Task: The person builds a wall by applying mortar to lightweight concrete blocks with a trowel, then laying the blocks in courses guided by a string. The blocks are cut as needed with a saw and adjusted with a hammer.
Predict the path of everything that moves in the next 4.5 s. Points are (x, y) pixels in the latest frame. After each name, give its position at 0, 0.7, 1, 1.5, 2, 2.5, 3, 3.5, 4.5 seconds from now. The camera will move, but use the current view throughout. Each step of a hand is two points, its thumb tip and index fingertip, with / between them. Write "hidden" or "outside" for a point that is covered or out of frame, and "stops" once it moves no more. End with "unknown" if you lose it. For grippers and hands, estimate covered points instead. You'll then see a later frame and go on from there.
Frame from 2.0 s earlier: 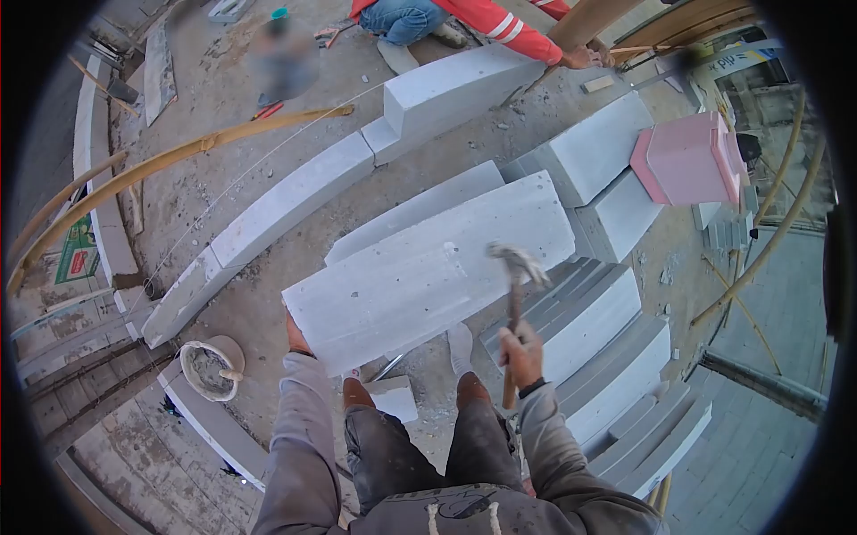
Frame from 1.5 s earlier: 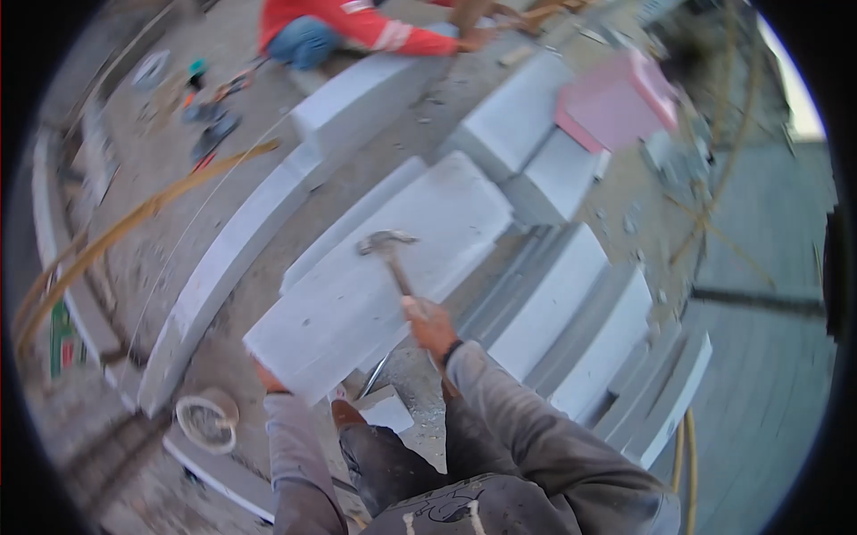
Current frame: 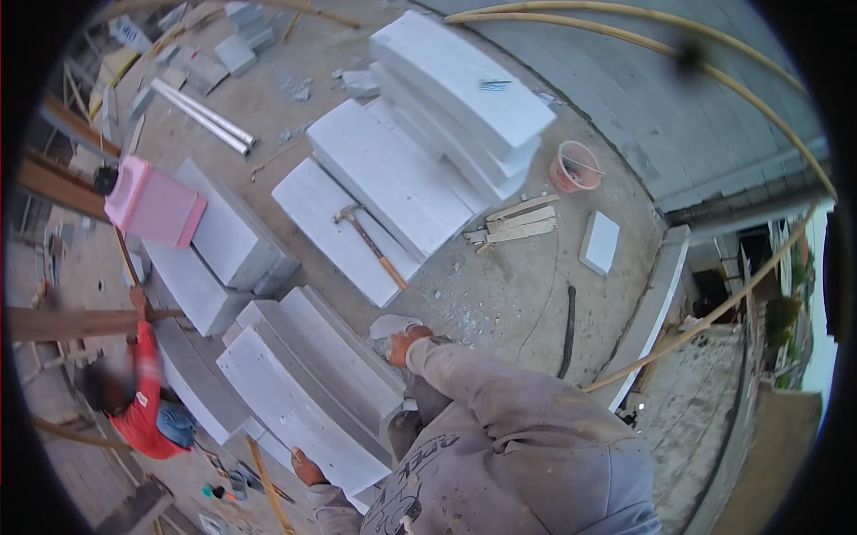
left hand: (293, 448)/(295, 447) (344, 444)/(346, 437) (354, 478)/(367, 477) (378, 449)/(388, 441) (415, 471)/(427, 467) (379, 529)/(389, 521) (381, 518)/(393, 511) (388, 494)/(398, 485) (373, 489)/(381, 482)
right hand: (392, 355)/(396, 345) (527, 419)/(530, 413) (483, 329)/(487, 319) (438, 276)/(443, 269) (364, 314)/(374, 307) (355, 423)/(361, 413) (345, 415)/(348, 403) (292, 387)/(290, 376) (267, 424)/(274, 415)

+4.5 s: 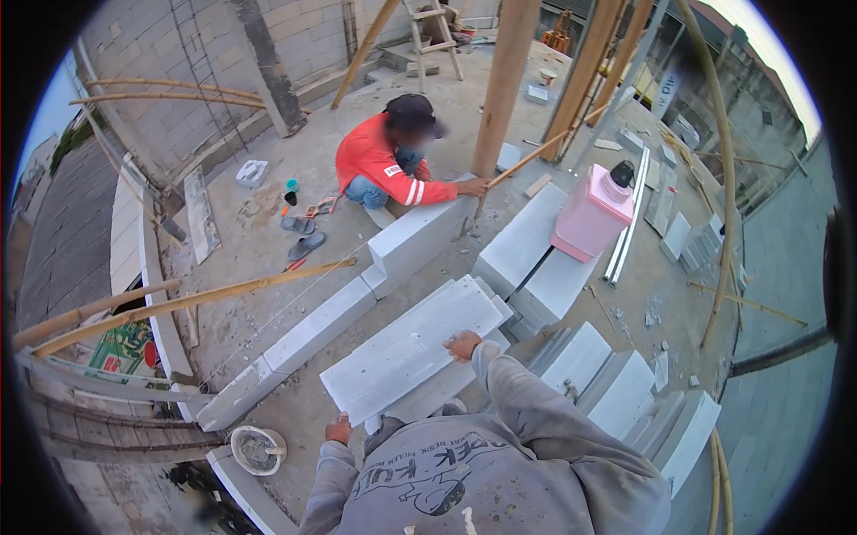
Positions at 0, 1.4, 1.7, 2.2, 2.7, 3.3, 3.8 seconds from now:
right hand: (443, 342)/(447, 348) (487, 392)/(493, 397) (477, 382)/(483, 385) (485, 387)/(490, 390) stops

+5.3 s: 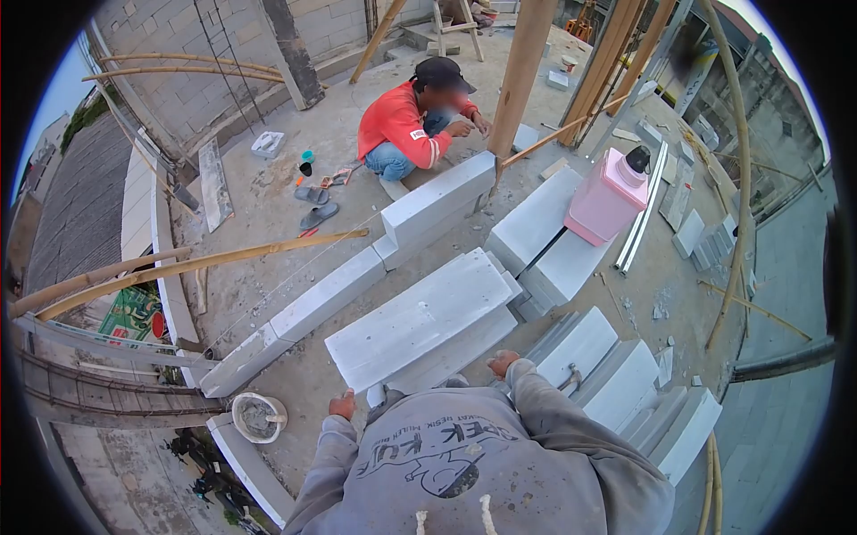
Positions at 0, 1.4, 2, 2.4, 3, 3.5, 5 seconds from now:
left hand: (349, 390)/(353, 396) (351, 384)/(352, 391) (356, 378)/(358, 386) (355, 376)/(357, 385) (357, 377)/(359, 386) (360, 381)/(359, 389) (313, 368)/(313, 375)
right hand: (489, 360)/(495, 363) (490, 361)/(497, 360) (498, 365)/(504, 365) (502, 369)/(508, 368) (503, 369)/(508, 370) (498, 376)/(505, 377) (353, 285)/(363, 273)

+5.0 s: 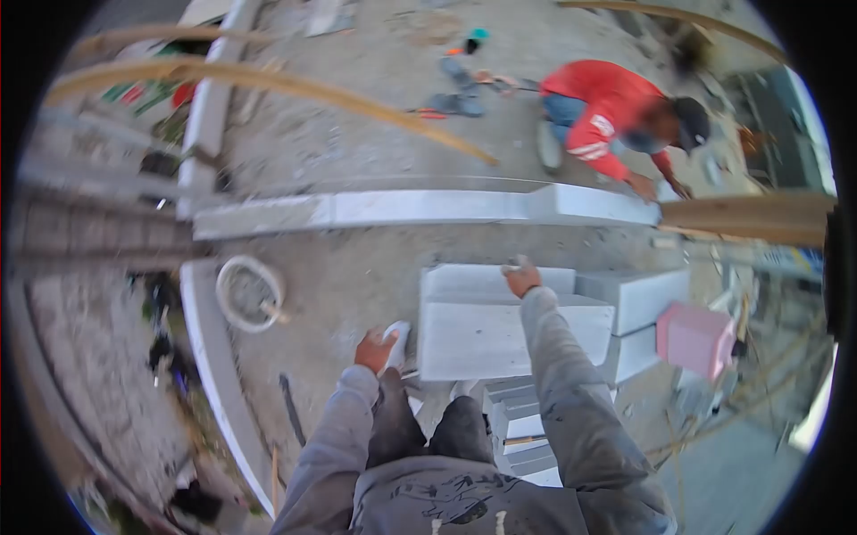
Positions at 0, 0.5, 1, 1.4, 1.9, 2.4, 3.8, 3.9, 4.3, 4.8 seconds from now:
white lightweight concrete block: (509, 341) (508, 348) (505, 342) (506, 342) (501, 338) (510, 341) (545, 369) (545, 369) (531, 352) (530, 352)
hand saw with orange handle: (509, 84) (509, 84) (509, 84) (509, 84) (509, 84) (509, 84) (555, 358) (558, 356) (554, 354) (547, 349)
left hand: (399, 335)/(382, 330) (450, 312)/(420, 298) (449, 312)/(419, 296) (450, 312)/(421, 296) (450, 312)/(422, 296) (451, 313)/(421, 296) (526, 397)/(511, 379) (488, 378)/(464, 362) (438, 340)/(409, 335) (442, 341)/(424, 341)
right hand: (505, 265)/(518, 256) (513, 176)/(527, 160) (507, 238)/(521, 226) (496, 185)/(512, 171) (491, 185)/(509, 177) (575, 162)/(582, 158) (542, 413)/(549, 402) (546, 411)/(550, 403) (539, 402)/(541, 400) (532, 403)/(533, 400)

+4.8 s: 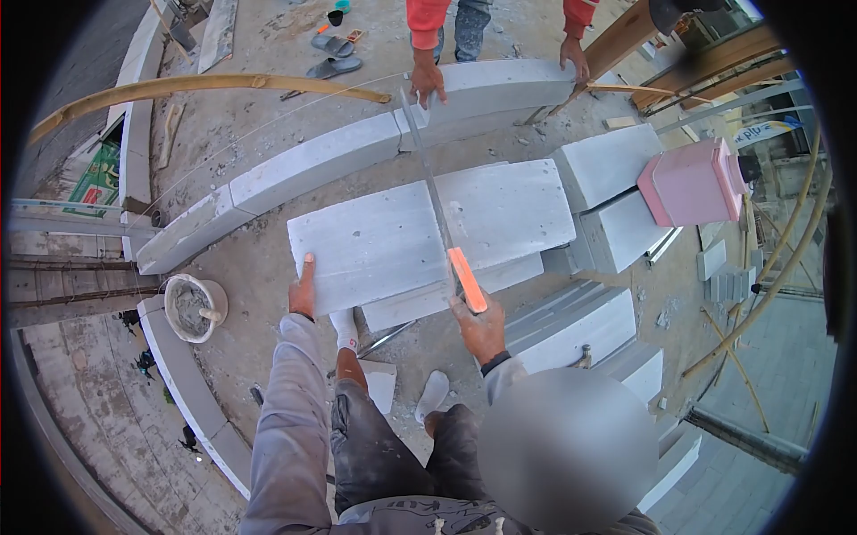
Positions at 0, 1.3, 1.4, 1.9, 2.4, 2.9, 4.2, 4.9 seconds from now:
white lightweight concrete block: (431, 234) (432, 234) (432, 234) (436, 235) (444, 236) (443, 237) (458, 224) (437, 199)
hand saw with orange handle: (438, 211) (444, 211) (445, 212) (453, 249) (456, 243) (461, 270) (460, 237) (601, 422)
left hand: (309, 256)/(312, 274) (310, 255)/(311, 276) (310, 255)/(310, 276) (311, 253)/(309, 275) (315, 256)/(311, 275) (316, 257)/(311, 275) (308, 255)/(305, 264) (303, 247)/(292, 249)
right hand: (453, 300)/(459, 299) (461, 299)/(466, 295) (462, 298)/(466, 296) (469, 340)/(475, 336) (473, 332)/(477, 329) (478, 355)/(483, 352) (477, 330)/(479, 311) (592, 427)/(593, 425)

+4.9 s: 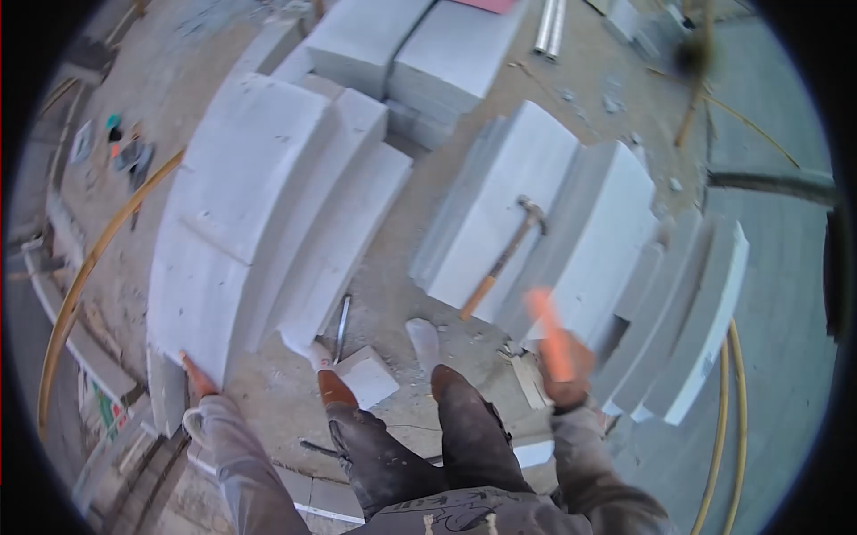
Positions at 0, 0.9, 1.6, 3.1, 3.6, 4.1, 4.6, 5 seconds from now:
claw hammer with wooden handle: (502, 259) (506, 263) (247, 284) (296, 69) (292, 66) (294, 52) (293, 67) (277, 78)
white lightweight concrete block: (221, 221) (241, 237) (210, 246) (201, 238) (237, 279) (212, 275) (229, 279) (238, 292)
hand saw with orange handle: (549, 332) (572, 319) stops
left hand: (181, 354)/(189, 353) (179, 359)/(193, 345) (161, 364)/(182, 345) (169, 370)/(187, 354) (207, 398)/(223, 387) (181, 388)/(197, 371) (199, 379)/(217, 359) (217, 393)/(225, 382)
right hand: (538, 346)/(541, 338) (496, 265)/(510, 266) (244, 324)/(267, 330) (268, 80)/(302, 75) (286, 73)/(311, 62) (262, 82)/(289, 75) (260, 90)/(285, 74) (256, 102)/(289, 81)

